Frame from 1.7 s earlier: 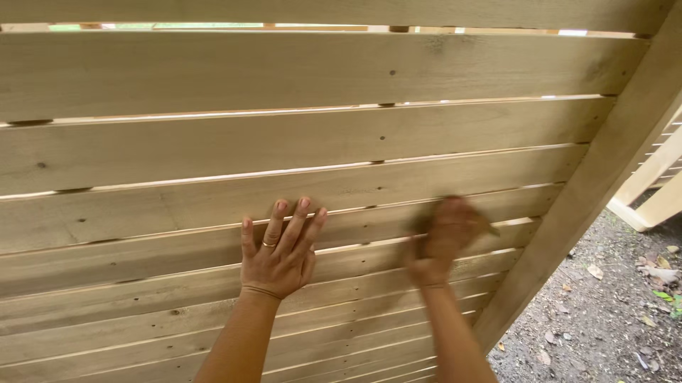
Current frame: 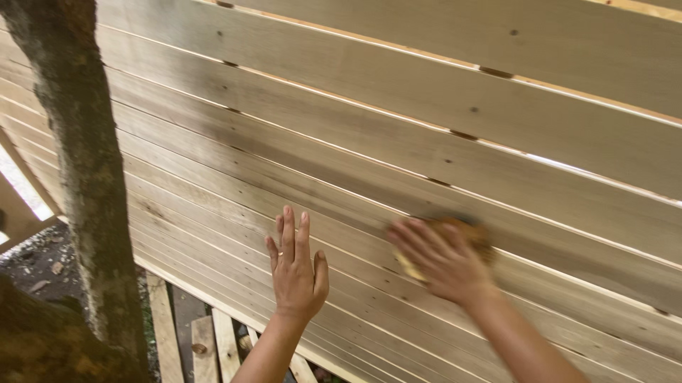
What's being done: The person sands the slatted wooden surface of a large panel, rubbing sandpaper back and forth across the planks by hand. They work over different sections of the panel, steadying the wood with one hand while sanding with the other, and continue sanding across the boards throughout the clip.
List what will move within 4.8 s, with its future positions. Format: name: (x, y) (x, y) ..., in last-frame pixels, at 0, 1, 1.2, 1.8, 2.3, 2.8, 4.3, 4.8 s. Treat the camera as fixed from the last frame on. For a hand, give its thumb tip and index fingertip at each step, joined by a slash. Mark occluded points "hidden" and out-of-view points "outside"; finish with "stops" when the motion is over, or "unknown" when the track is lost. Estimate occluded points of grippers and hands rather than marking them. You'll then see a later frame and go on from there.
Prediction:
folded sandpaper sheet, black with tan backing: (443, 247) (563, 307) (392, 234) (431, 247) (468, 245) (341, 210) (649, 382) outside
left hand: (317, 253)/(300, 216) (278, 235)/(247, 201) (268, 247)/(239, 209) (295, 256)/(270, 214) (276, 232)/(244, 195) (311, 242)/(285, 200) (572, 347)/(607, 324) (569, 349)/(602, 324)
right hand: (414, 266)/(394, 237) (523, 302)/(501, 262) (372, 264)/(349, 228) (397, 286)/(386, 241) (421, 276)/(418, 235) (331, 225)/(303, 200) (582, 371)/(648, 370) outside

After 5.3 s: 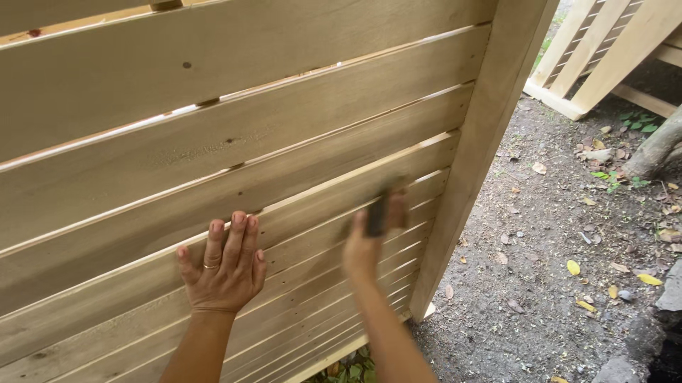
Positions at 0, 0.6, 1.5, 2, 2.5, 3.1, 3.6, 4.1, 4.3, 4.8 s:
folded sandpaper sheet, black with tan backing: (384, 211) (416, 197) (434, 185) (426, 184) (285, 247) outside (5, 352) outside outside (8, 340)
left hand: (258, 250)/(253, 216) (260, 249)/(257, 214) (263, 247)/(261, 212) (265, 246)/(263, 212) (165, 304)/(166, 267) outside (9, 330)/outside outside outside (51, 307)/outside
right hand: (365, 205)/(389, 197) (392, 201)/(381, 230) (415, 181)/(413, 189) (405, 175)/(420, 185) (246, 249)/(301, 237) (67, 377)/(98, 364) (178, 208)/(154, 167) (191, 218)/(171, 176) (191, 217)/(172, 177) (194, 219)/(178, 182)

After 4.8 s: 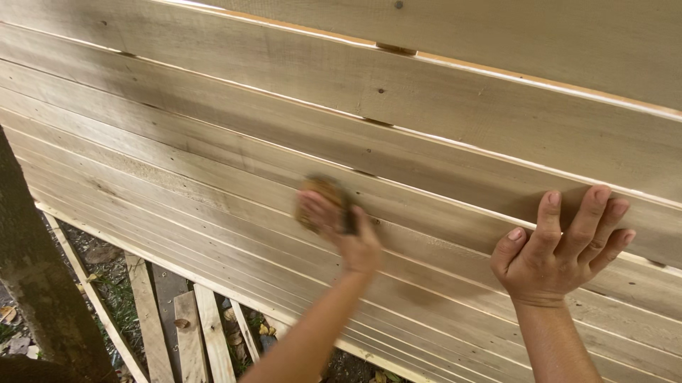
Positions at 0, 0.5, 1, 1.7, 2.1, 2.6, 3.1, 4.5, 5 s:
folded sandpaper sheet, black with tan backing: (325, 206) (355, 231) (315, 209) (360, 237) (269, 203) (257, 208) (358, 227) (262, 165) (220, 153)
left hand: (358, 205)/(309, 198) (382, 228)/(339, 218) (336, 207)/(297, 199) (385, 249)/(354, 220) (284, 195)/(272, 213) (273, 198)/(255, 210) (390, 234)/(358, 203) (301, 169)/(253, 143) (264, 162)/(219, 130)
right hand: (524, 233)/(552, 195) (522, 233)/(547, 195) (519, 234)/(545, 195) (521, 234)/(545, 193) (518, 235)/(542, 196) (514, 235)/(537, 196) (519, 233)/(544, 199) (512, 237)/(535, 204) (514, 241)/(537, 208)

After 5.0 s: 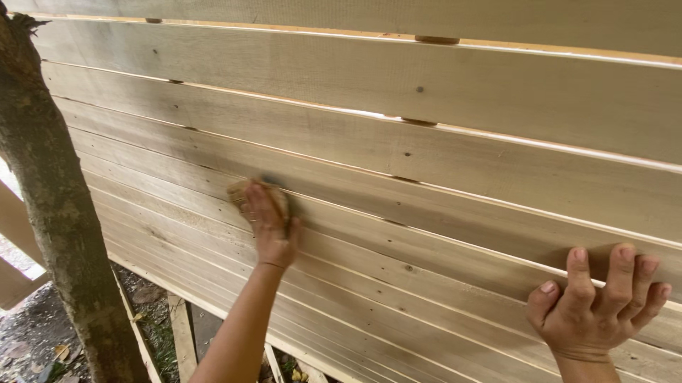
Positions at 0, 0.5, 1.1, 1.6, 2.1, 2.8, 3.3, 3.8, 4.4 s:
folded sandpaper sheet, black with tan backing: (259, 202) (383, 230) (244, 179) (267, 186) (324, 216) (293, 214) (201, 193) (475, 250) (322, 250)
left hand: (298, 208)/(259, 181) (403, 241)/(388, 201) (264, 168)/(225, 159) (300, 191)/(270, 163) (361, 224)/(331, 191) (325, 212)/(284, 190) (207, 177)/(200, 186) (518, 278)/(511, 229) (358, 260)/(339, 221)
right hand: (555, 286)/(575, 251) (551, 284)/(570, 249) (561, 286)/(583, 248) (385, 223)/(360, 190) (392, 220)/(363, 187) (387, 214)/(374, 171) (389, 214)/(376, 172) (492, 312)/(525, 281) (443, 327)/(463, 288)

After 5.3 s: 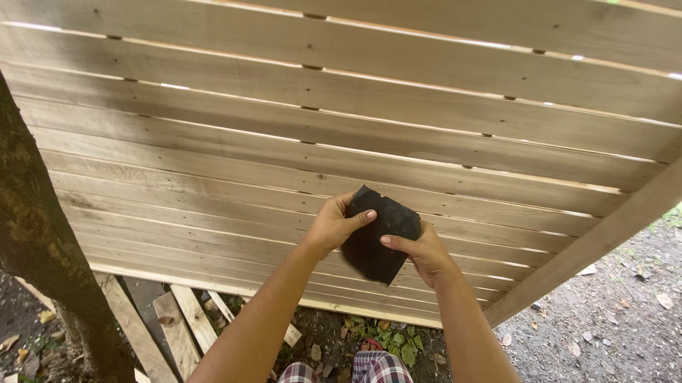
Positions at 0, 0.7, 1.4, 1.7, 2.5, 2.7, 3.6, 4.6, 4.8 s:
folded sandpaper sheet, black with tan backing: (379, 235) (451, 197) (432, 191) (426, 209) (412, 204) (435, 222) (439, 226) (414, 233) (517, 247)
left hand: (374, 214)/(376, 207) (356, 195)/(347, 168) (368, 194)/(365, 171) (365, 187)/(364, 162) (336, 210)/(331, 186) (330, 224)/(325, 202) (326, 220)/(321, 197) (305, 218)/(295, 193) (305, 218)/(293, 192)
right hand: (386, 240)/(391, 217) (434, 206)/(457, 182) (402, 200)/(418, 179) (398, 219)/(410, 194) (389, 206)/(404, 194) (407, 218)/(431, 205) (413, 229)/(429, 214) (389, 235)/(390, 221) (494, 239)/(528, 235)

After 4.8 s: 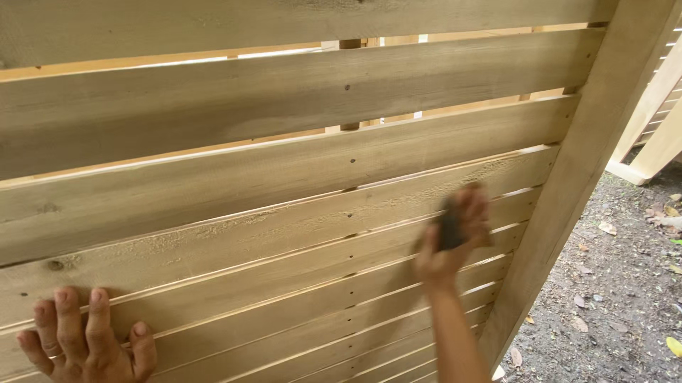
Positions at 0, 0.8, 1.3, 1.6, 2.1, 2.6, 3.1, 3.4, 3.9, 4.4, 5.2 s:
folded sandpaper sheet, black with tan backing: (462, 220) (498, 212) (488, 227) (369, 281) (370, 296) (386, 271) (407, 264) (393, 249) (351, 286) (377, 244) (359, 219)
left hand: (138, 326)/(99, 291) (249, 311)/(227, 278) (315, 295)/(295, 259) (322, 302)/(298, 263) (311, 295)/(296, 256) (315, 289)/(302, 252) (313, 290)/(303, 253) (316, 290)/(307, 254) (299, 312)/(302, 277) (298, 310)/(303, 278) (302, 303)/(306, 269)
right hand: (432, 224)/(468, 199) (468, 206)/(503, 180) (462, 230)/(483, 204) (343, 292)/(352, 263) (343, 302)/(364, 269) (355, 285)/(385, 261) (378, 267)/(407, 232) (361, 262)/(393, 230) (322, 291)/(341, 254) (339, 272)/(362, 239) (323, 249)/(344, 210)

